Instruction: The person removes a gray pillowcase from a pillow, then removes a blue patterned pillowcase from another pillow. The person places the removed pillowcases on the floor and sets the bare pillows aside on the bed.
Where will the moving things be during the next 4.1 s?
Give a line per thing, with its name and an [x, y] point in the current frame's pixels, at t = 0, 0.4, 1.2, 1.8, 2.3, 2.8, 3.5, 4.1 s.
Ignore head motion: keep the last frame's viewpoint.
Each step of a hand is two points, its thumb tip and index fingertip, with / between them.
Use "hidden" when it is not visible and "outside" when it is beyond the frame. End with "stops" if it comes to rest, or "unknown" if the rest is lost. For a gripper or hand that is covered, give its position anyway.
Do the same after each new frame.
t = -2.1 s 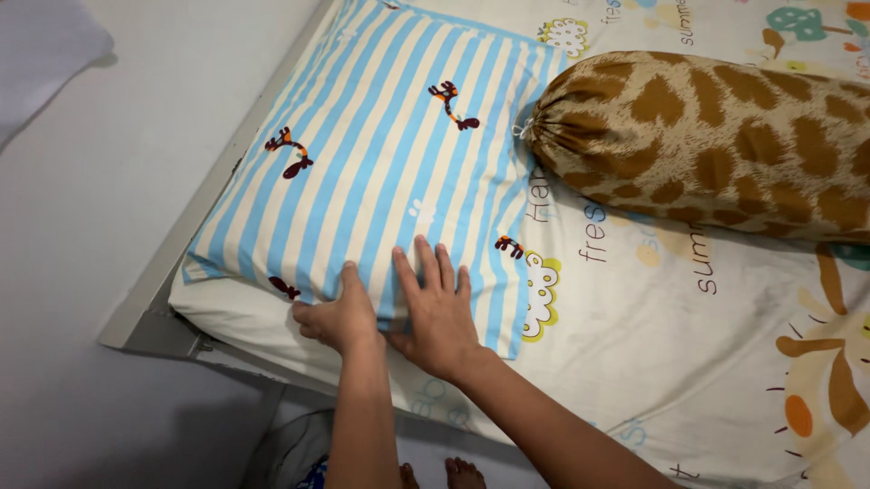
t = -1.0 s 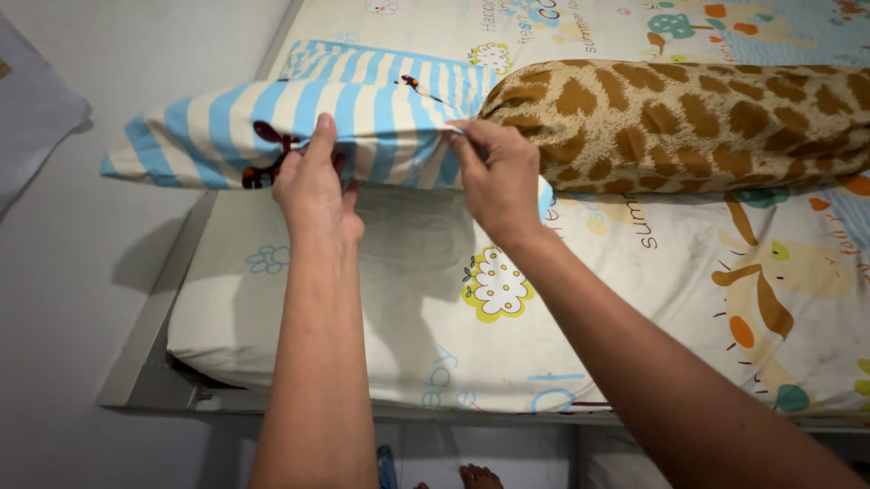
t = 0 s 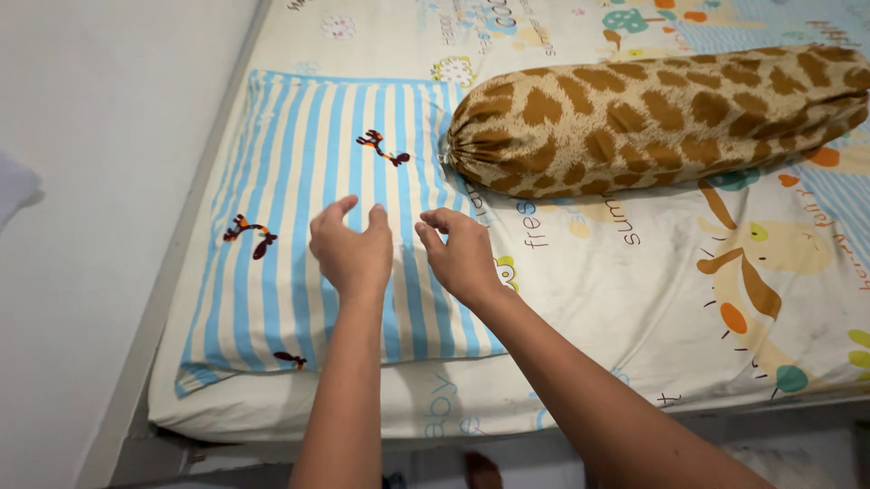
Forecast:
pillow in blue striped pillowcase: [333, 224] [320, 202] [326, 195] [344, 231] [402, 200] [451, 77] [462, 128] [406, 126]
left hand: [377, 210]/[354, 202] [421, 178]/[377, 154] [380, 133]/[362, 109] [406, 164]/[374, 119] [443, 59]/outside outside [290, 79]/[308, 60] [264, 139]/[253, 98]
right hand: [420, 225]/[425, 218] [410, 216]/[444, 197] [396, 166]/[385, 160] [393, 130]/[406, 122] [391, 165]/[394, 140] outside/[369, 44] [374, 64]/[345, 59] [390, 169]/[397, 60]

